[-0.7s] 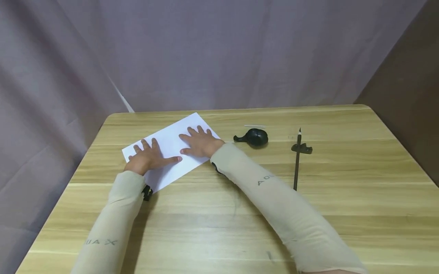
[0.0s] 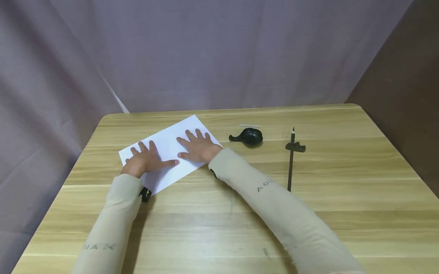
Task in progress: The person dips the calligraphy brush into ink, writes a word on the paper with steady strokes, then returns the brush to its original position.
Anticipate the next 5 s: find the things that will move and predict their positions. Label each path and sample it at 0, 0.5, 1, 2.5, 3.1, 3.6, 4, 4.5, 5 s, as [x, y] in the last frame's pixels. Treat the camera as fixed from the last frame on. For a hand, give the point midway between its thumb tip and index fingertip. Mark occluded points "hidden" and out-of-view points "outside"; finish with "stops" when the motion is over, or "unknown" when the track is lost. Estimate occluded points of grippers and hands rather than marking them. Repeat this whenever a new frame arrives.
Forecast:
white sheet of paper: [171, 153] [174, 156] [178, 162] [188, 172] [194, 179] [198, 187] [203, 189] [214, 189] [224, 189]
left hand: [172, 151] [175, 155] [180, 158] [188, 167] [193, 173] [198, 181] [202, 183] [214, 182] [205, 182]

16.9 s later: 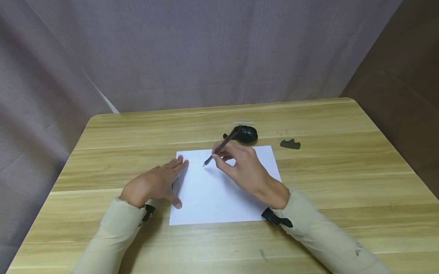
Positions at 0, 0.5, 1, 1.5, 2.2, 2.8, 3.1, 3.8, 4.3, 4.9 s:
dark calligraphy brush: [222, 145] [221, 147] [213, 156] [210, 159] [217, 151] [216, 152] [214, 154] [217, 150] [220, 148] [243, 137]
right hand: [221, 154] [220, 155] [214, 167] [212, 170] [217, 159] [218, 164] [218, 167] [220, 162] [223, 157] [235, 145]

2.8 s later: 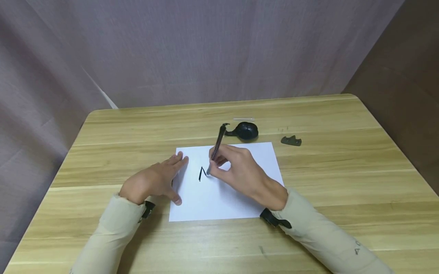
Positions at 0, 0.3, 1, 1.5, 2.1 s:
dark calligraphy brush: [216, 149] [214, 151] [218, 147] [220, 145] [244, 134]
right hand: [219, 162] [218, 164] [220, 159] [223, 154] [235, 142]

